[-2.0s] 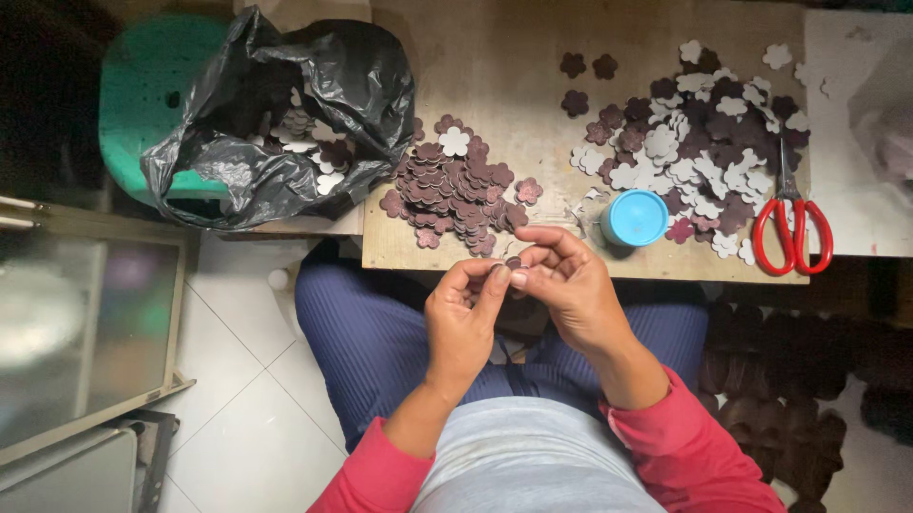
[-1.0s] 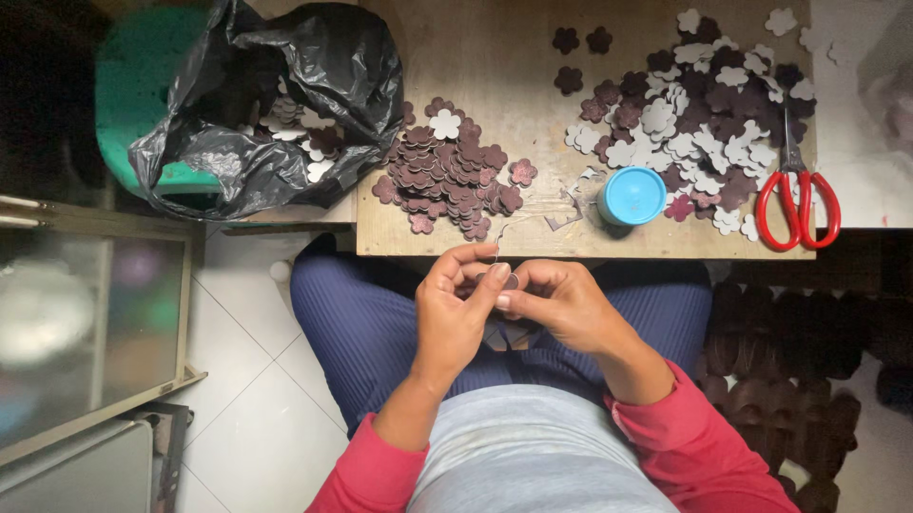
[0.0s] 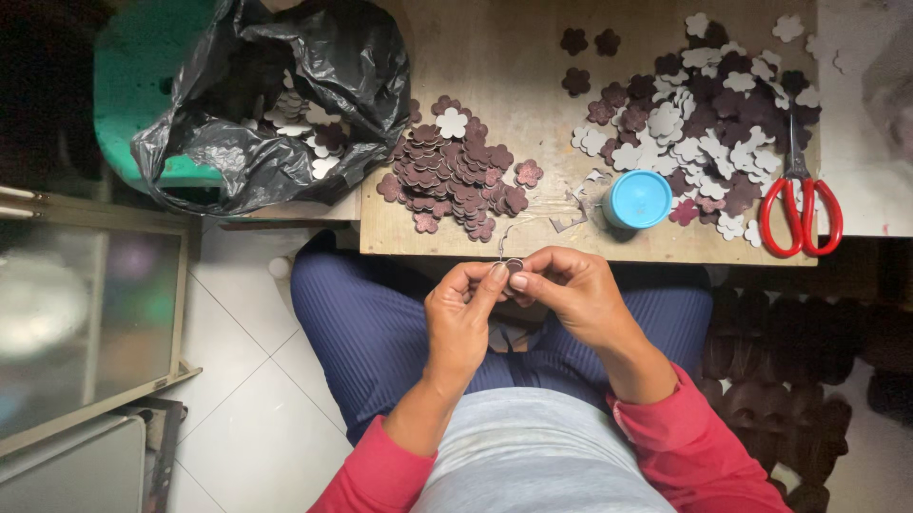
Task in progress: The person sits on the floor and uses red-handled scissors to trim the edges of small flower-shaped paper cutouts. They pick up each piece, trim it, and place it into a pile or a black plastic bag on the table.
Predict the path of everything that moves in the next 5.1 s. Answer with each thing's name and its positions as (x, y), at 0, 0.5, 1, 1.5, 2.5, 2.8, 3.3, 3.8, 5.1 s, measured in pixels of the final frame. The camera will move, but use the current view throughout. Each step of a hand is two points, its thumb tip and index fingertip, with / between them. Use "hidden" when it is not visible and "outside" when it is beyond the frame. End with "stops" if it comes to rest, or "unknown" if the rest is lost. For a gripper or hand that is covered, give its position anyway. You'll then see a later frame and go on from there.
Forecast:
brown flower cutout: (511, 266) (520, 270) (496, 264) (313, 120) hidden hidden hidden hidden hidden
brown flower cutout: hidden hidden hidden hidden (519, 209) (522, 245) (518, 254) (522, 271) (501, 265)
left hand: (500, 271)/(506, 270) (513, 284)/(504, 262) (500, 281)/(488, 254) (304, 131)/(287, 109) (495, 247)/(488, 225) (517, 251)/(511, 233) (522, 263)/(522, 252) (529, 285)/(516, 255) (497, 272)/(487, 268)
right hand: (520, 281)/(517, 278) (521, 273)/(520, 265) (507, 267)/(503, 265) (543, 218)/(540, 202) (526, 217)/(533, 189) (535, 258)/(534, 232) (536, 260)/(532, 251) (533, 261)/(529, 261) (504, 284)/(501, 283)

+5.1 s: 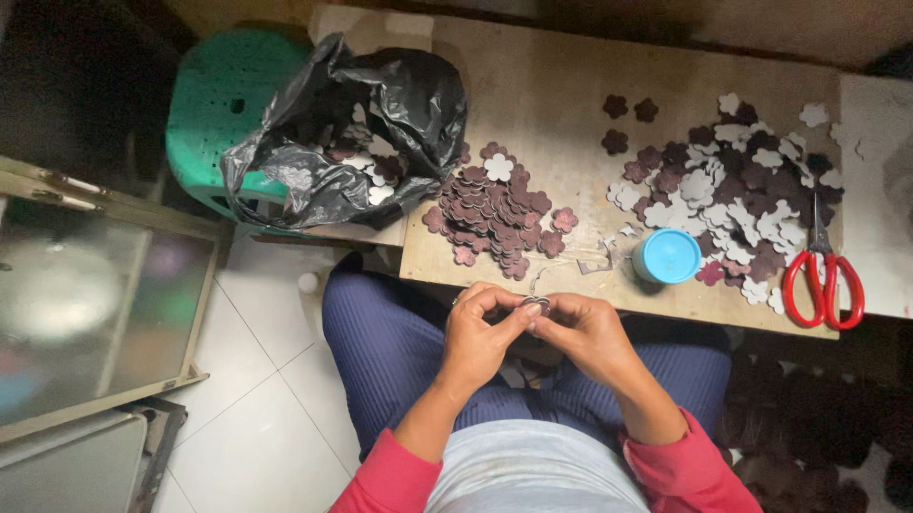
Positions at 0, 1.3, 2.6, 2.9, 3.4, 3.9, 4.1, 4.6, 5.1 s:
reddish-brown flower cutout: (564, 219) (575, 222) (541, 303) (554, 292) (543, 299) (530, 292) (487, 265) hidden hidden
brown flower cutout: hidden hidden hidden hidden hidden hidden hidden (545, 202) (540, 267)
left hand: (532, 309)/(523, 304) (490, 252)/(470, 220) (534, 292)/(533, 286) (542, 301)/(538, 293) (530, 292)/(527, 283) (529, 293)/(523, 280) (483, 266)/(477, 254) (349, 129)/(290, 105) (531, 266)/(525, 246)
right hand: (535, 322)/(532, 321) (570, 229)/(582, 222) (540, 318)/(540, 316) (565, 298)/(562, 293) (548, 322)/(545, 299) (550, 300)/(536, 298) (563, 243)/(555, 237) (534, 207)/(537, 181) (554, 268)/(548, 260)

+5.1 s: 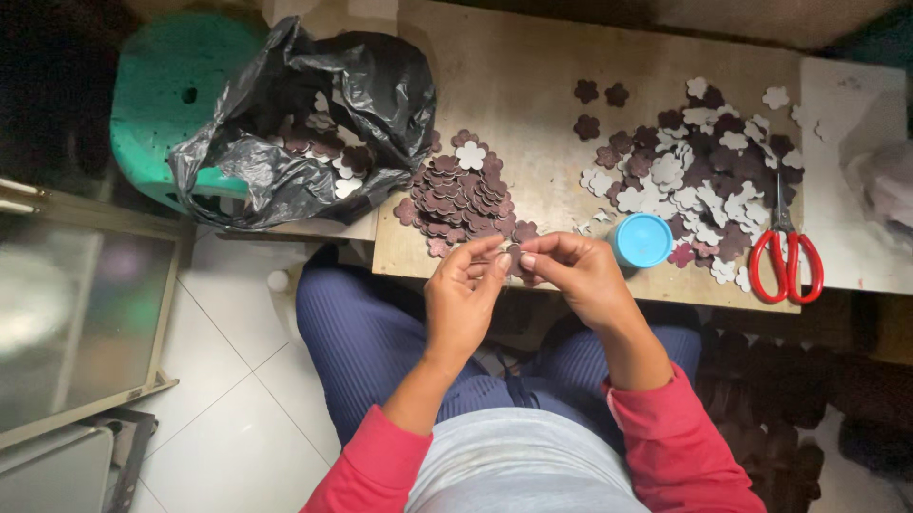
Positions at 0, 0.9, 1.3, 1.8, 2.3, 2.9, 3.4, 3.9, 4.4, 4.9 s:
red-handled scissors: (783, 234) (783, 234) (783, 234) (790, 234) (869, 237) (576, 344) (572, 352) (572, 352) (569, 344) (565, 342)
brown flower cutout: (516, 258) (518, 284) (497, 280) (495, 268) (486, 265) (514, 288) (519, 290) (519, 291) (493, 282) (495, 284)
left hand: (507, 258)/(500, 237) (510, 283)/(511, 278) (493, 275)/(495, 264) (493, 265)/(491, 250) (454, 260)/(478, 245) (519, 293)/(508, 262) (529, 302)/(519, 272) (528, 300)/(517, 274) (501, 286)/(490, 259) (502, 288)/(494, 261)
right hand: (531, 258)/(524, 249) (523, 295)/(520, 288) (594, 283)/(599, 250) (776, 271)/(806, 259) (820, 260)/(843, 266) (572, 372)/(566, 353) (559, 375)/(574, 365) (558, 376)/(578, 366) (550, 380)/(589, 350) (546, 376)/(584, 344)

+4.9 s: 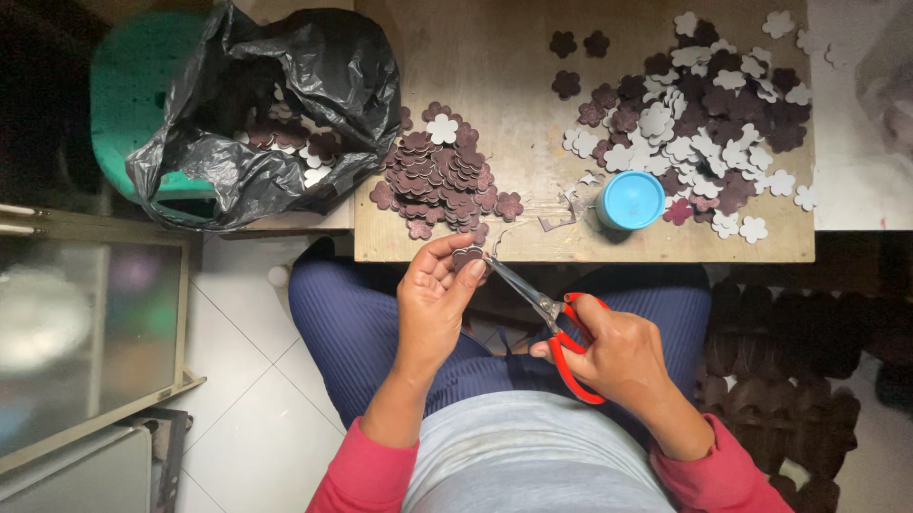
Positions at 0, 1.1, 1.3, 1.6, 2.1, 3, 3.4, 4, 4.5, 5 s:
left hand: (478, 264)/(469, 237) (482, 267)/(476, 242) (482, 266)/(476, 243) (481, 266)/(474, 244) (481, 268)/(477, 246) (479, 271)/(476, 248) (477, 274)/(475, 249) (477, 274)/(475, 250) (477, 274)/(474, 252) (452, 250)/(452, 235)
right hand: (534, 350)/(572, 314) (535, 351)/(571, 316) (536, 351)/(571, 315) (536, 349)/(576, 314) (544, 349)/(578, 311) (546, 348)/(583, 309) (546, 348)/(581, 308) (547, 347)/(585, 312) (550, 347)/(588, 318) (548, 325)/(565, 327)

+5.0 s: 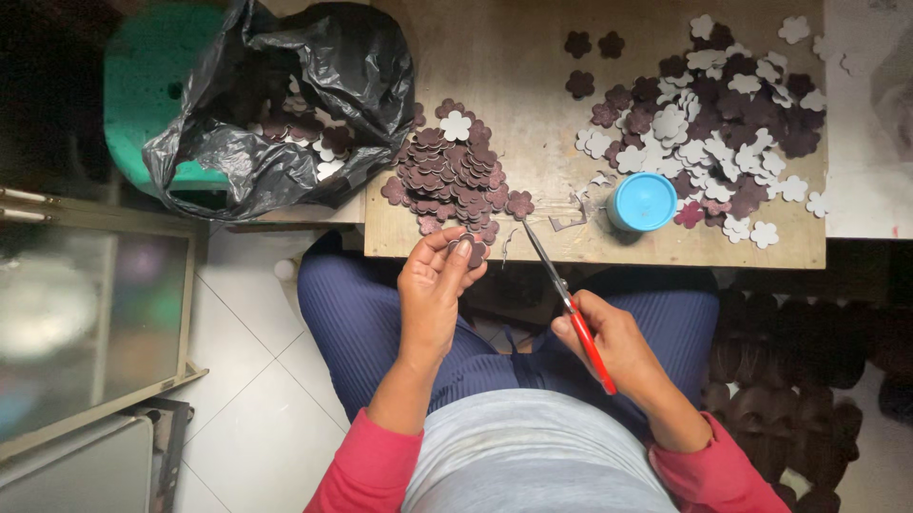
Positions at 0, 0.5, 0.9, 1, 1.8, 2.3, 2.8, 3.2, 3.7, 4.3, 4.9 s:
red-handled scissors: (566, 296) (552, 308) (554, 307) (555, 307) (558, 308) (568, 308) (566, 314) (567, 313) (569, 314) (568, 316) (579, 316)
brown flower cutout: (469, 251) (482, 262) (489, 265) (489, 267) (491, 269) (488, 269) (484, 267) (484, 270) stops
left hand: (464, 247)/(463, 232) (475, 256)/(478, 242) (481, 263)/(482, 245) (481, 264)/(482, 246) (486, 267)/(486, 250) (485, 264)/(485, 239) (491, 270)/(475, 226) (492, 279)/(481, 233) (493, 280)/(487, 236) (492, 278)/(487, 238) (490, 288)/(490, 251)
right hand: (556, 324)/(573, 327) (536, 338)/(572, 324) (535, 337)/(576, 322) (537, 338)/(578, 323) (537, 337)/(576, 308) (552, 339)/(589, 324) (548, 346)/(579, 316) (548, 347)/(582, 314) (553, 348)/(584, 312) (553, 348)/(583, 312) (571, 348)/(609, 319)

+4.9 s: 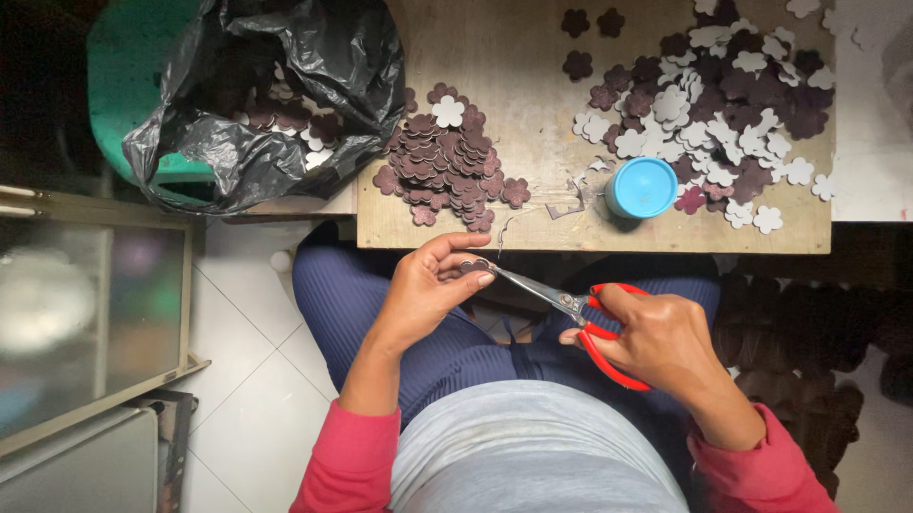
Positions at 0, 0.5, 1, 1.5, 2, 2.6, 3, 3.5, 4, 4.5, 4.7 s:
red-handled scissors: (576, 306) (574, 273) (558, 223) (545, 159) stops
brown flower cutout: (476, 266) (468, 236) (455, 227) (429, 227) (375, 184) hidden hidden hidden hidden hidden hidden
brown flower cutout: (515, 192) (515, 192) (515, 192) (515, 192) (515, 192) (500, 182) (494, 189) (505, 252) (497, 256) (489, 272) (476, 283)
left hand: (485, 278)/(485, 240) (443, 230)/(460, 210) (406, 224)/(437, 199) (426, 232)/(417, 207) (370, 190)/(361, 168) (469, 207)/(465, 184) (466, 226)/(455, 201) (487, 253)/(486, 243) (486, 264)/(481, 256) (475, 275)/(472, 265) (469, 287)/(465, 273)
right hand: (568, 339)/(606, 309) (557, 295)/(596, 299) (547, 243)/(585, 237) (533, 186)/(574, 181) (535, 188)/(570, 175) (510, 203)/(496, 162) (500, 195)/(497, 169) (527, 229)/(508, 225) (504, 269)/(502, 267) (487, 293)/(492, 293) (477, 303)/(480, 293)

